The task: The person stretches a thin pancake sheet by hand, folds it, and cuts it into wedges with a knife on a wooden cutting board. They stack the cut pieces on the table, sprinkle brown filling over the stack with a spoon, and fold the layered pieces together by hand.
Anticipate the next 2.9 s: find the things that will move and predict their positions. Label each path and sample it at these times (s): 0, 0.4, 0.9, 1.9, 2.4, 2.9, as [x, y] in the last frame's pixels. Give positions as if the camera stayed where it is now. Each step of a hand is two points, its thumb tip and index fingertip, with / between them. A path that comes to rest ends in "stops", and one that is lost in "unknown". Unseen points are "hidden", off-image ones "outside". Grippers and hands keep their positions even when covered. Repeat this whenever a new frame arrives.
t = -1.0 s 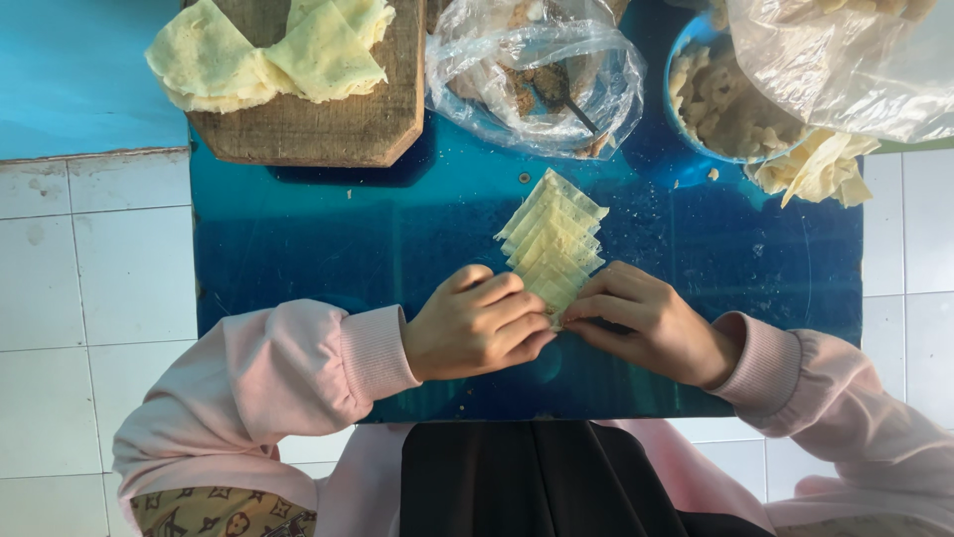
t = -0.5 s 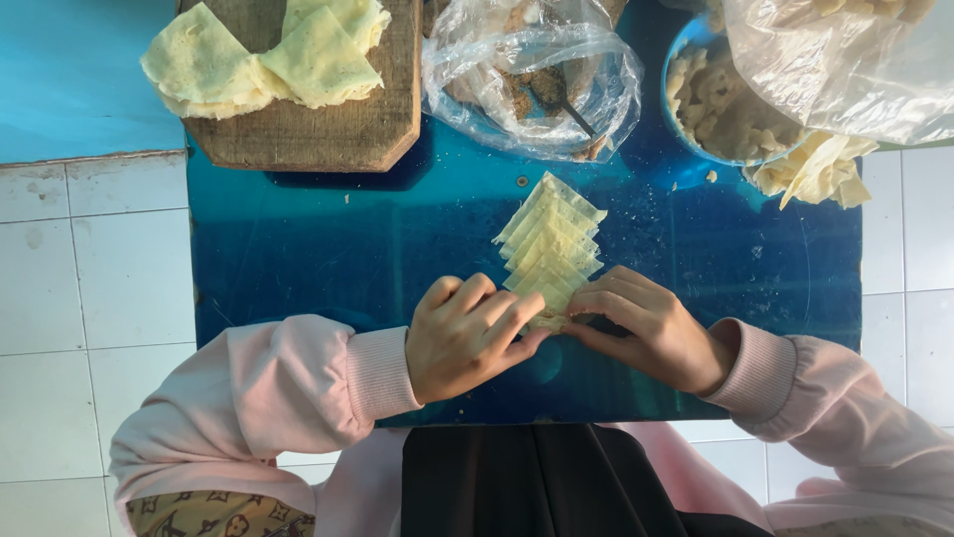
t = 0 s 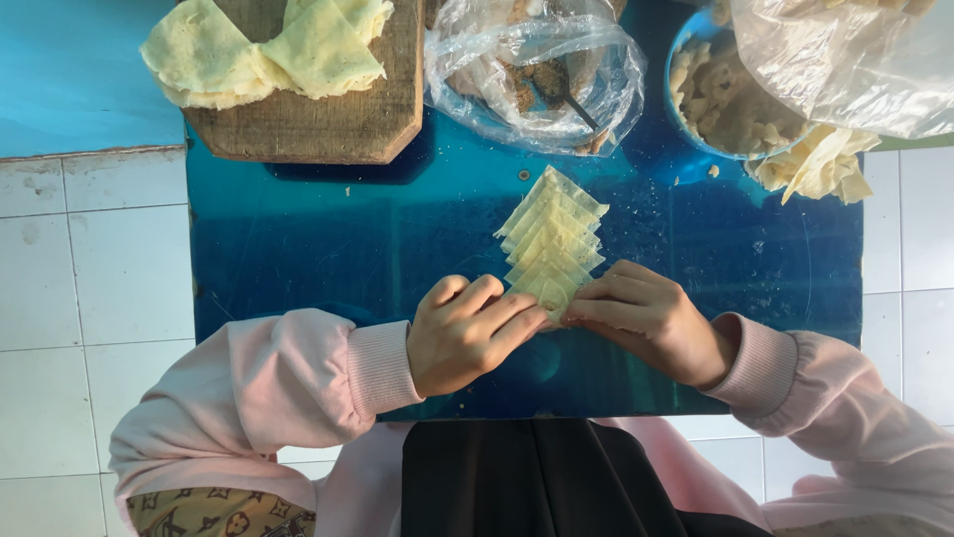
layered stack of yellow pancake wedges: [552, 245] [553, 248] [553, 254] [555, 266] stops
left hand: [536, 319]/[533, 311] [539, 329]/[532, 315] [543, 332]/[531, 319] [544, 341]/[529, 323] [546, 337]/[523, 327] [544, 329]/[536, 317]
right hand: [580, 328]/[570, 312] [575, 340]/[570, 313] [571, 342]/[569, 317] [571, 349]/[566, 324] [570, 338]/[580, 321] [571, 340]/[562, 317]

